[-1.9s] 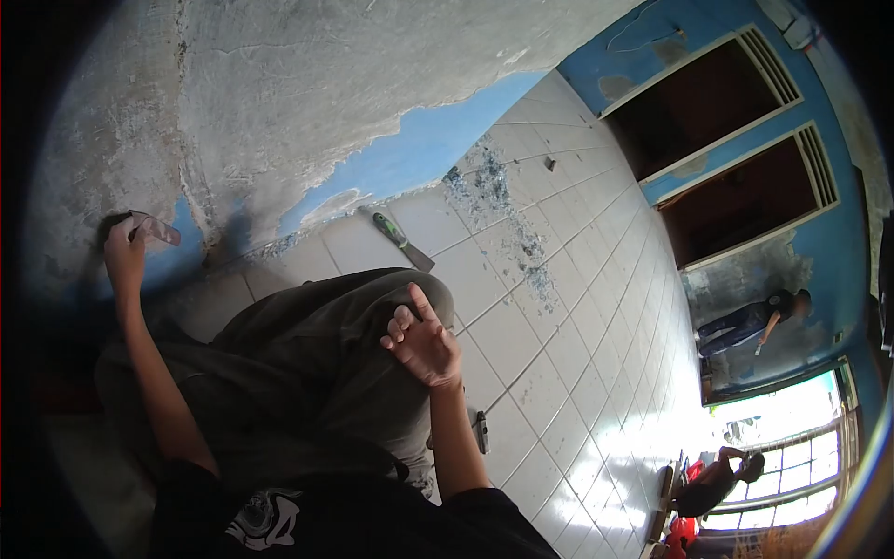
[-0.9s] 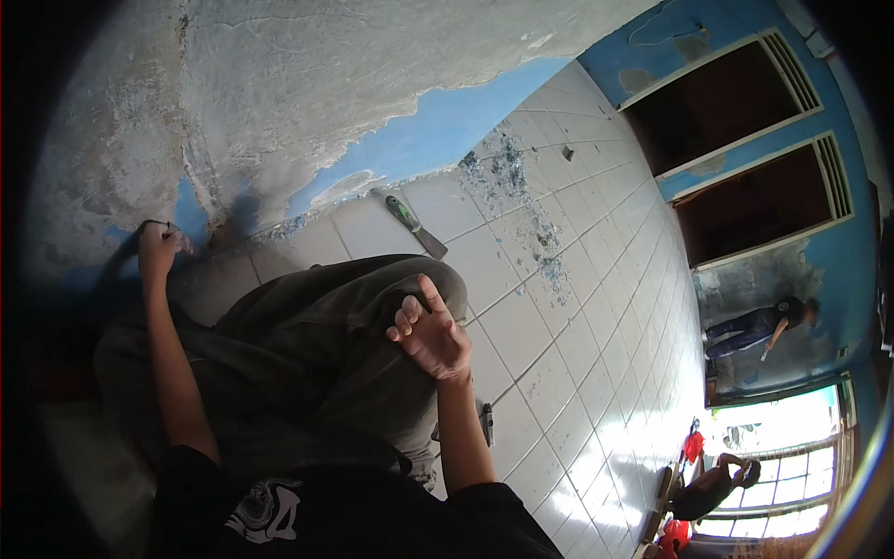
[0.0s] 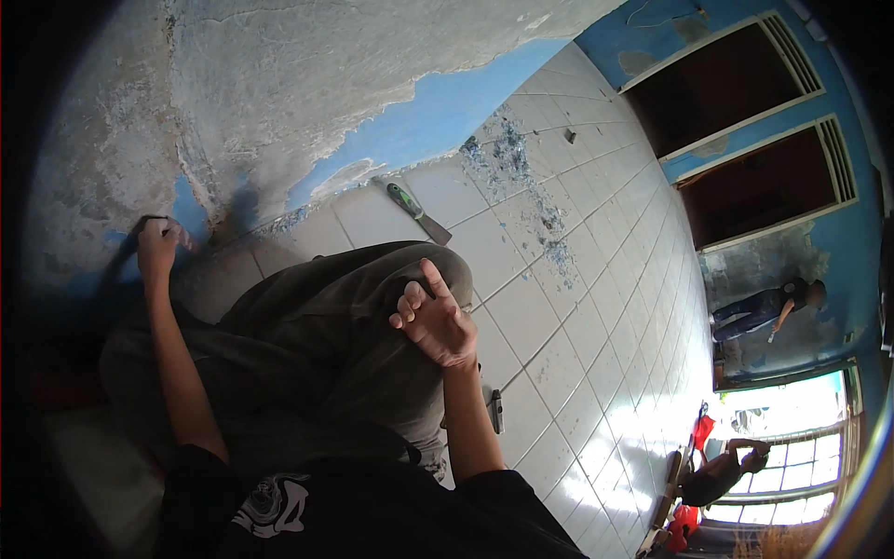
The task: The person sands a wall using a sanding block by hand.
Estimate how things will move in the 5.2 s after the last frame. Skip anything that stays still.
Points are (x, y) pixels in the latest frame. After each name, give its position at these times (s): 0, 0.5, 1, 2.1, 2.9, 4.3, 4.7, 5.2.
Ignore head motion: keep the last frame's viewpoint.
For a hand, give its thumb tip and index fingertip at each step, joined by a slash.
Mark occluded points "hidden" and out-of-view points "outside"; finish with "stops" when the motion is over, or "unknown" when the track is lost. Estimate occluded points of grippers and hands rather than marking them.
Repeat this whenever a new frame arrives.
left hand: (168, 225)/(164, 227) (157, 216)/(153, 210) (154, 213)/(150, 212) (172, 224)/(168, 222) (169, 216)/(161, 214) (170, 224)/(164, 223) (182, 229)/(179, 229) (173, 222)/(165, 218)

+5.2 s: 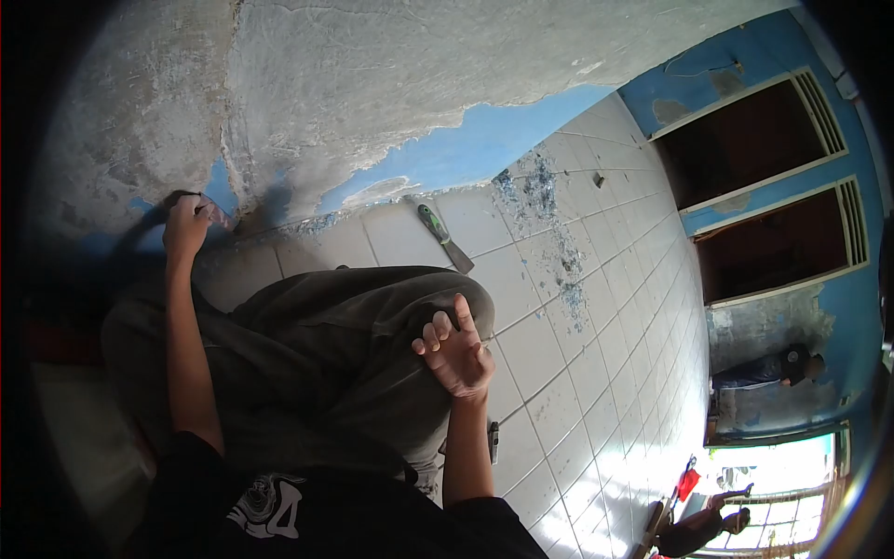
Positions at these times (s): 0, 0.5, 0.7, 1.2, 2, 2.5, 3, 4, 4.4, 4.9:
right hand: (483, 349)/(458, 294) (483, 350)/(459, 294) (512, 342)/(499, 309) (631, 433)/(638, 427) (683, 464)/(711, 460) (670, 492)/(675, 497) (666, 495)/(665, 503) (666, 492)/(665, 495) (658, 476)/(659, 474) (508, 298)/(512, 281)

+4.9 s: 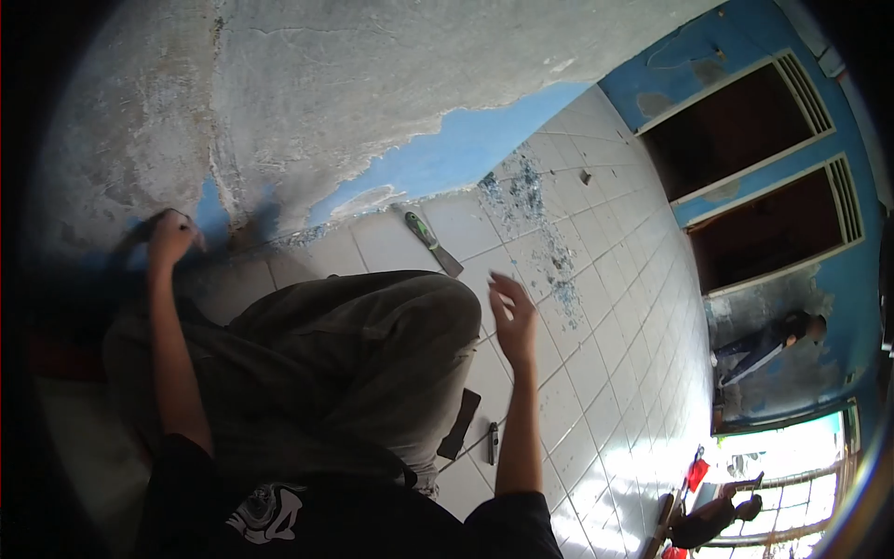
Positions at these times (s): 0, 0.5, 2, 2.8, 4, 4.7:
reddish-brown sandpaper block: (193, 232) (194, 222) (188, 213) (198, 225) stops
right hand: (493, 296)/(496, 279) (396, 245)/(403, 229) (392, 247)/(400, 235) (722, 363)/(743, 364) (717, 408)/(743, 406) (686, 495)/(698, 501)

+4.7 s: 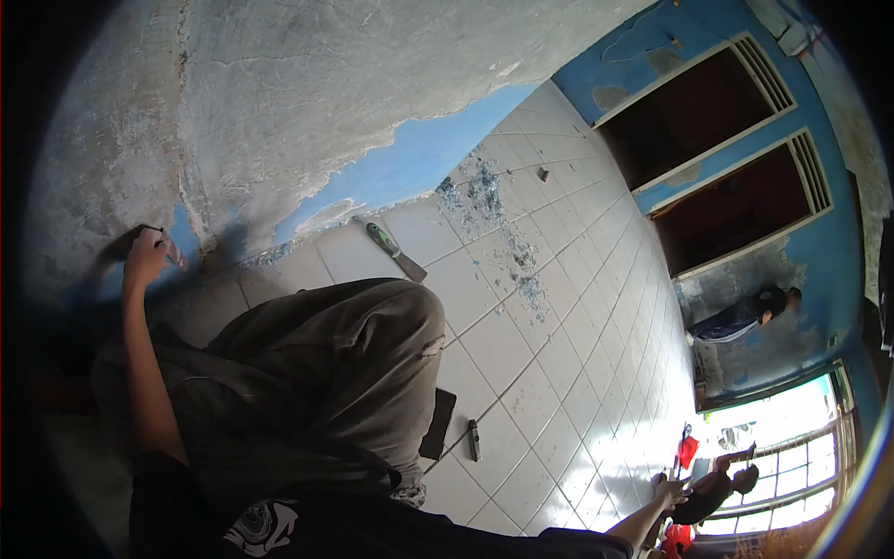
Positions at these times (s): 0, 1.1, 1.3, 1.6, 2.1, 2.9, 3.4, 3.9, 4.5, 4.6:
reddish-brown sandpaper block: (170, 247) (151, 236) (168, 262) (160, 239) (163, 260) (156, 256) (158, 253) (154, 232) (173, 245) (168, 235)
left hand: (161, 241)/(158, 239) (138, 230)/(135, 228) (162, 255)/(158, 254) (153, 234)/(149, 233) (159, 257)/(151, 259) (147, 247)/(145, 251) (146, 243)/(145, 247) (149, 226)/(147, 229) (170, 242)/(168, 250) (159, 232)/(158, 239)
right hand: (674, 471)/(688, 475) (610, 381)/(610, 359) (487, 309)/(477, 278) (338, 249)/(332, 228) (333, 253)/(330, 240) (333, 255)/(330, 249) (334, 257)/(330, 250) (332, 262)/(330, 254) (326, 266)/(322, 260) (328, 268)/(324, 262)

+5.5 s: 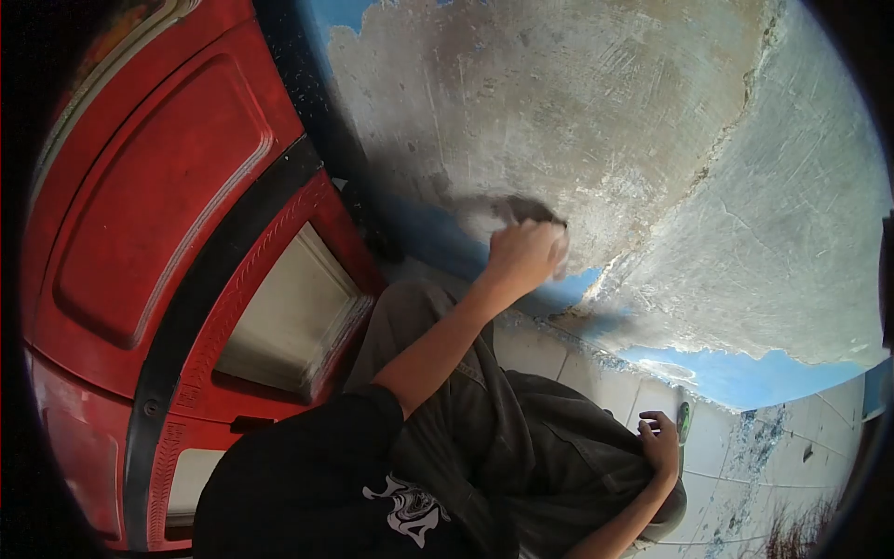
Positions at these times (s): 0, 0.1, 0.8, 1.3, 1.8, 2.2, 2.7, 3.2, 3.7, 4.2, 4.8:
reddish-brown sandpaper block: (559, 250) (561, 242) (564, 237) (562, 240) (567, 258) (572, 258) (565, 243) (559, 266) (548, 276) (559, 269) (555, 263)
left hand: (554, 258)/(552, 258) (557, 252)/(557, 252) (560, 241)/(559, 243) (563, 238)/(559, 243) (567, 253)/(559, 260) (574, 250)/(567, 252) (566, 228)/(555, 224) (563, 248)/(552, 240) (545, 259)/(542, 245) (556, 249)/(548, 240) (556, 248)/(548, 242)

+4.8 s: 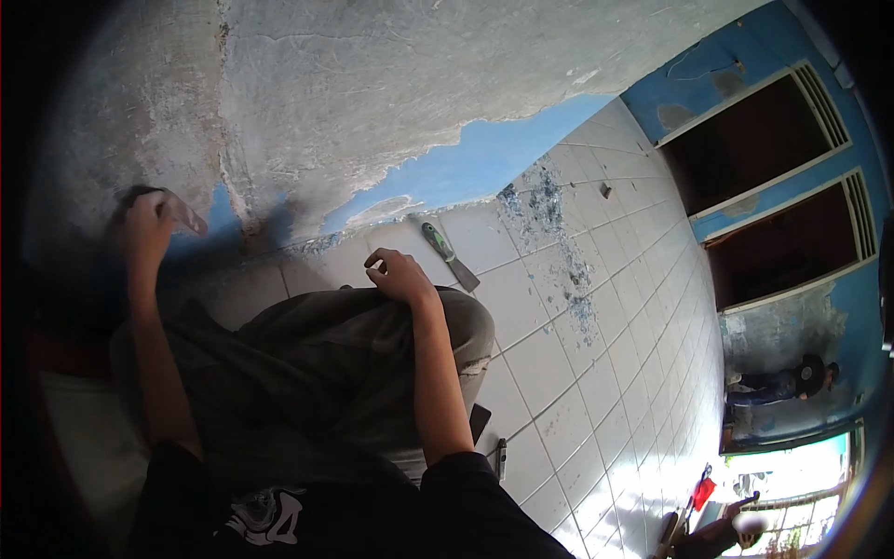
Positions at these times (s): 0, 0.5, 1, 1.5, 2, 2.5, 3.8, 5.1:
reddish-brown sandpaper block: (182, 212) (196, 228) (195, 231) (189, 220) (178, 205) (175, 213) (191, 222) (201, 229)
left hand: (172, 200)/(167, 201) (186, 215)/(183, 214) (186, 218)/(182, 217) (181, 216)/(176, 215) (171, 199)/(164, 202) (164, 202)/(161, 199) (176, 207)/(173, 206) (191, 215)/(186, 214)

